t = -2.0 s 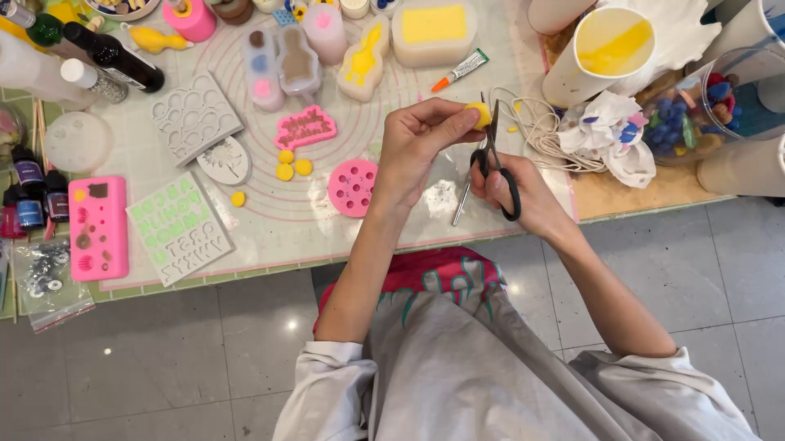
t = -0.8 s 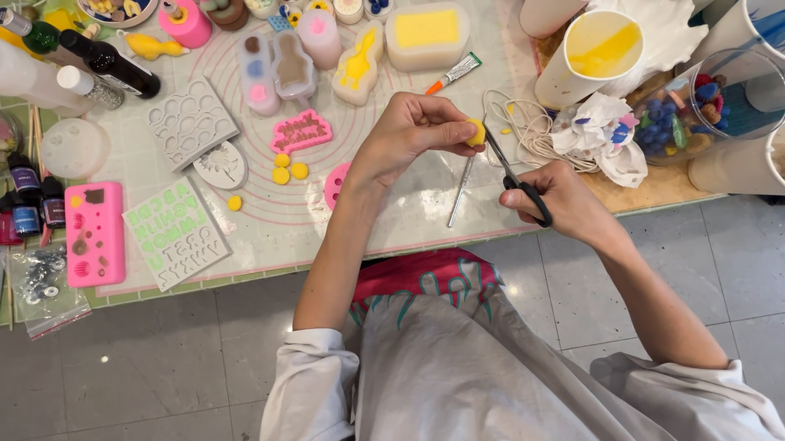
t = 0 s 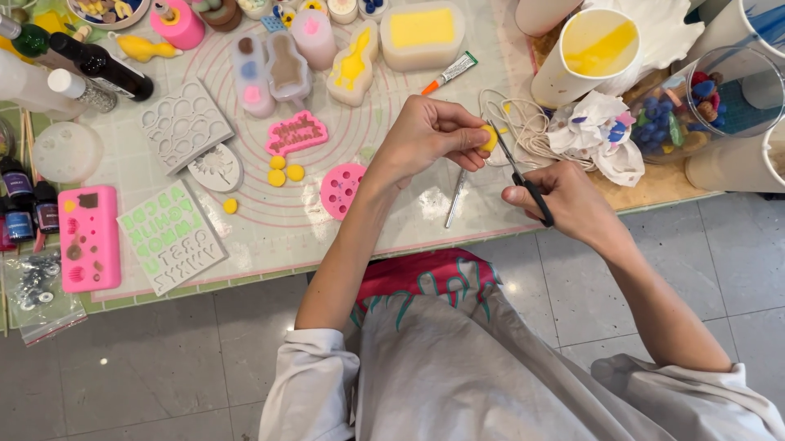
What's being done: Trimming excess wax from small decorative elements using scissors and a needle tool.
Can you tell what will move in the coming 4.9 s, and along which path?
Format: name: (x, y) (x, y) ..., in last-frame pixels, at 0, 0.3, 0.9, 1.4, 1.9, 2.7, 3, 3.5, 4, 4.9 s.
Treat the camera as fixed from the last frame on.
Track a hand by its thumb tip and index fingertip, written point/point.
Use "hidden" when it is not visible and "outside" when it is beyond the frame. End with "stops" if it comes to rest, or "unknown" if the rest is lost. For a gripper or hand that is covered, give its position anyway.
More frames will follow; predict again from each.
black-handled scissors: (519, 179) (528, 179) (548, 169) (535, 157) (538, 157) (534, 162) (535, 156) (541, 168) (543, 173) (528, 162)
yellow wax disc: (487, 138) (491, 138) (513, 122) (518, 106) (519, 110) (512, 114) (518, 115) (515, 122) (510, 125) (512, 117)
left hand: (484, 133)/(487, 133) (488, 133)/(490, 132) (513, 119)/(511, 108) (513, 107)/(517, 91) (514, 109)/(517, 98) (509, 111)/(519, 99) (516, 112)/(514, 86) (512, 117)/(496, 93) (510, 123)/(506, 98) (516, 121)/(507, 80)
right hand: (505, 193)/(543, 213) (510, 195)/(553, 217) (525, 184)/(560, 207) (520, 167)/(531, 193) (522, 167)/(545, 201) (529, 174)/(541, 208) (525, 168)/(535, 199) (526, 179)/(554, 210) (526, 187)/(558, 214) (518, 173)/(535, 204)

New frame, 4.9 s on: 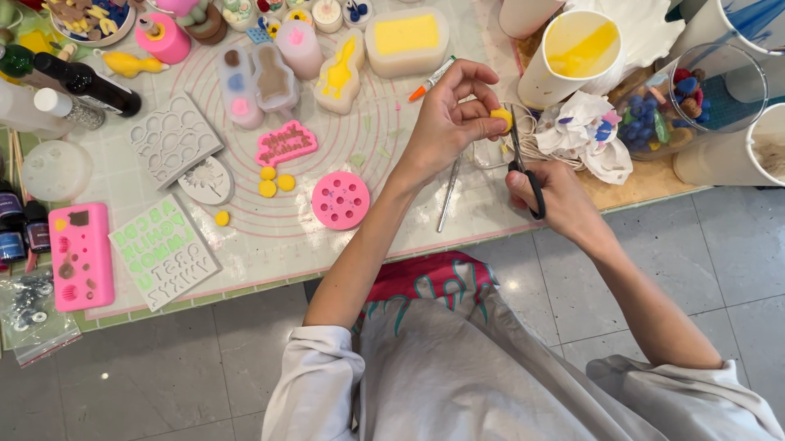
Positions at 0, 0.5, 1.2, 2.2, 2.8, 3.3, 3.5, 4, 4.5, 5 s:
black-handled scissors: (518, 163) (527, 173) (514, 160) (522, 163) (522, 167) (543, 157) (525, 158) (544, 108) (579, 90) (563, 92)
yellow wax disc: (500, 120) (494, 129) (495, 115) (494, 117) (490, 128) (485, 114) (482, 109) (490, 107) (507, 112) (500, 121)
left hand: (504, 123)/(493, 83) (500, 134)/(492, 86) (492, 118)/(492, 98) (491, 117)/(497, 103) (490, 126)/(484, 88) (483, 120)/(497, 89) (481, 113)/(491, 95) (478, 112)/(481, 106) (507, 128)/(503, 97) (485, 127)/(496, 111)
right hand: (508, 174)/(527, 204) (513, 189)/(544, 212) (502, 173)/(521, 197) (506, 177)/(542, 206) (507, 182)/(544, 207) (516, 176)/(558, 194) (506, 191)/(553, 187) (494, 120)/(496, 105) (520, 111)/(512, 107) (512, 110)/(504, 114)

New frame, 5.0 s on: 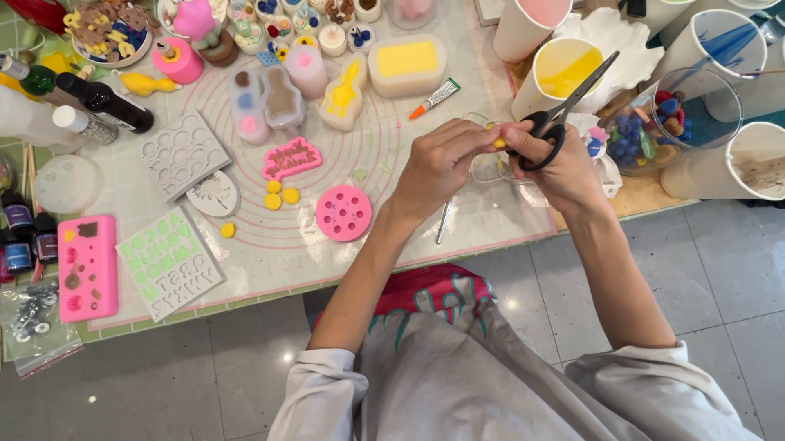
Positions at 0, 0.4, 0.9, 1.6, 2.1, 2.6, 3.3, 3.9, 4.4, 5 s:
black-handled scissors: (558, 115) (535, 109) (552, 122) (492, 168) (395, 175) (381, 210) (442, 192) (485, 193) (496, 203) (510, 190)
yellow wax disc: (498, 141) (482, 149) (497, 142) (293, 162) (265, 198) (240, 230) stops
yellow wax disc: (272, 201) (272, 201) (272, 201) (272, 201) (264, 214) (303, 175) (413, 154) (447, 146) (456, 163) (448, 140)
left hand: (484, 146)/(495, 132) (486, 168)/(492, 130) (503, 150)/(502, 126) (296, 170)/(284, 163) (275, 224)/(268, 214) (302, 178)/(298, 157) (407, 154)/(396, 132) (441, 146)/(431, 115) (452, 158)/(449, 127) (447, 143)/(456, 127)
right hand: (510, 131)/(502, 134) (494, 136)/(494, 143) (514, 130)/(511, 156) (488, 182)/(494, 218) (375, 212)/(393, 225) (377, 233)/(378, 242) (433, 210)/(452, 230) (474, 212)/(507, 234) (486, 222)/(525, 242) (503, 216)/(543, 221)

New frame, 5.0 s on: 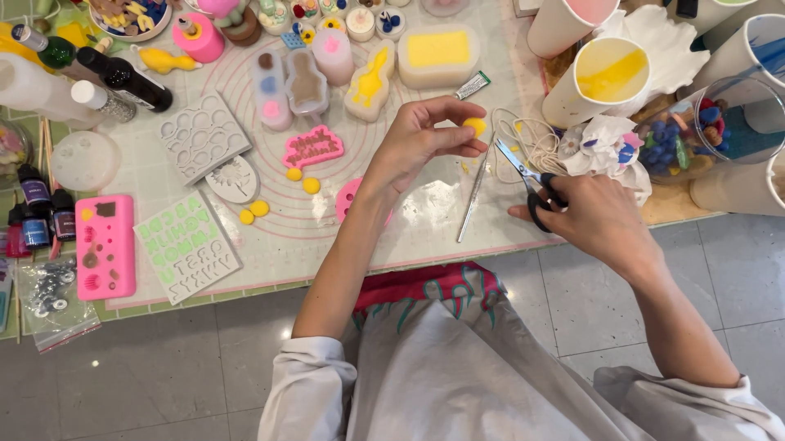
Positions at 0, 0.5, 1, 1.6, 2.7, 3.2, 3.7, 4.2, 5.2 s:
black-handled scissors: (531, 181) (500, 169) (494, 161) (505, 170) (560, 139) (549, 127) (515, 122) (369, 130) (298, 135)
yellow wax disc: (259, 208) (259, 208) (259, 208) (259, 208) (259, 208) (259, 208) (261, 204) (264, 201) (269, 189)
yellow wax disc: (473, 127) (489, 117) (494, 119) (492, 124) (516, 159) (501, 151) (462, 138) (334, 169) (260, 174)
yellow wax disc: (247, 217) (247, 217) (247, 217) (247, 217) (247, 217) (247, 217) hidden hidden (257, 162)
yellow wax disc: (294, 174) (294, 174) (294, 174) (294, 174) (294, 174) (294, 174) (294, 174) (294, 174) (276, 173)
left hand: (471, 131)/(482, 114) (483, 126)/(480, 108) (482, 126)/(481, 113) (481, 125)/(486, 110) (513, 165)/(526, 144) (504, 161)/(508, 140) (261, 197)/(253, 183) (261, 214)/(255, 195) (244, 163)/(252, 150)
right hand: (523, 208)/(563, 214) (494, 179)/(478, 201) (488, 176)/(476, 196) (510, 184)/(496, 215) (528, 153)/(518, 164) (514, 143)/(516, 164) (470, 137)/(473, 140) (339, 168)/(339, 160) (276, 177)/(273, 164)

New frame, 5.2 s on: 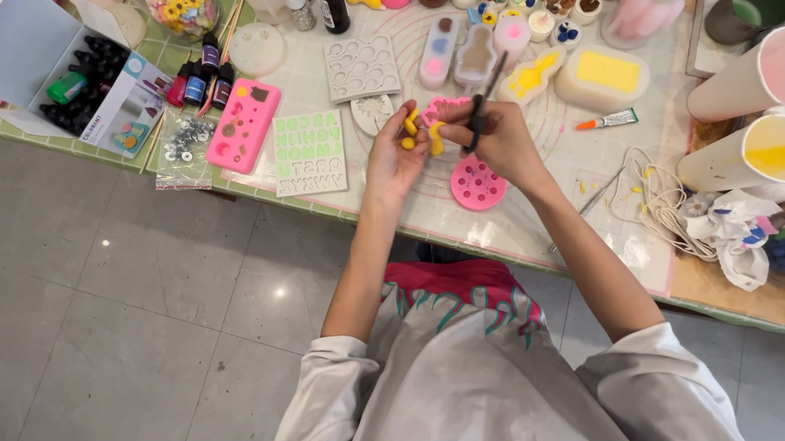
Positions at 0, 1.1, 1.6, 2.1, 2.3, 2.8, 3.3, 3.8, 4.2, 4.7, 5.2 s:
black-handled scissors: (481, 104) (506, 99) (532, 79) (545, 59) (542, 77) (621, 103) (601, 104) (590, 110) (589, 112) (604, 131) (549, 197)
yellow wax disc: (437, 147) (465, 134) (473, 105) (482, 83) hidden hidden hidden hidden hidden hidden hidden
left hand: (403, 111)/(414, 103) (443, 128)/(451, 117) (471, 117)/(466, 107) (488, 92)/(494, 78) (427, 49)/(451, 47) outside outside outside outside outside (325, 167)/(330, 151)
right hand: (443, 130)/(441, 120) (476, 131)/(471, 132) (486, 108)/(482, 116) (497, 86)/(492, 99) (518, 93)/(515, 86) (600, 105)/(592, 99) (579, 118)/(569, 116) (572, 125)/(561, 124) (573, 127)/(562, 123) (593, 139)/(591, 134) (537, 219)/(523, 205)

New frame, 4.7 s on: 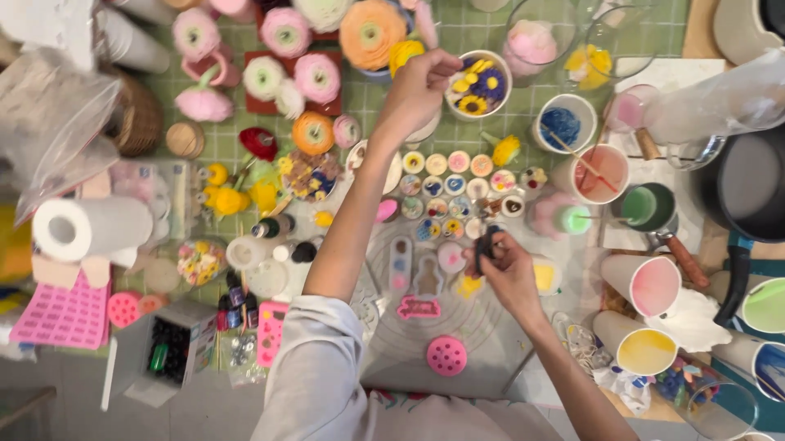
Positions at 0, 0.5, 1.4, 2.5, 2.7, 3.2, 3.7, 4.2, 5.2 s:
black-handled scissors: (486, 245) (450, 310) (286, 385) (287, 369) (288, 366) (288, 366) (288, 366) (288, 366) (294, 345)
white alphabet mold with green letters: (257, 300) (257, 300) (225, 374) (321, 380) (370, 358) (414, 328) (423, 308) (418, 322) (225, 374)
small green wax letter: hidden hidden hidden (281, 352) (343, 320) (386, 294) (378, 263) (350, 269) (193, 364)
left hand: (444, 82)/(457, 64) (248, 331)/(253, 315) (183, 395)/(168, 382) (266, 395)/(265, 352) (318, 358)/(314, 330) (390, 296)/(383, 283) (369, 265)/(372, 249) (347, 275)/(348, 257) (198, 371)/(186, 351)
right hand: (480, 252)/(479, 247) (445, 330)/(437, 316) (299, 396)/(305, 371) (339, 366)/(336, 327) (385, 343)/(373, 319) (420, 310)/(410, 288) (428, 293)/(420, 278) (427, 287)/(417, 283) (308, 365)/(311, 337)

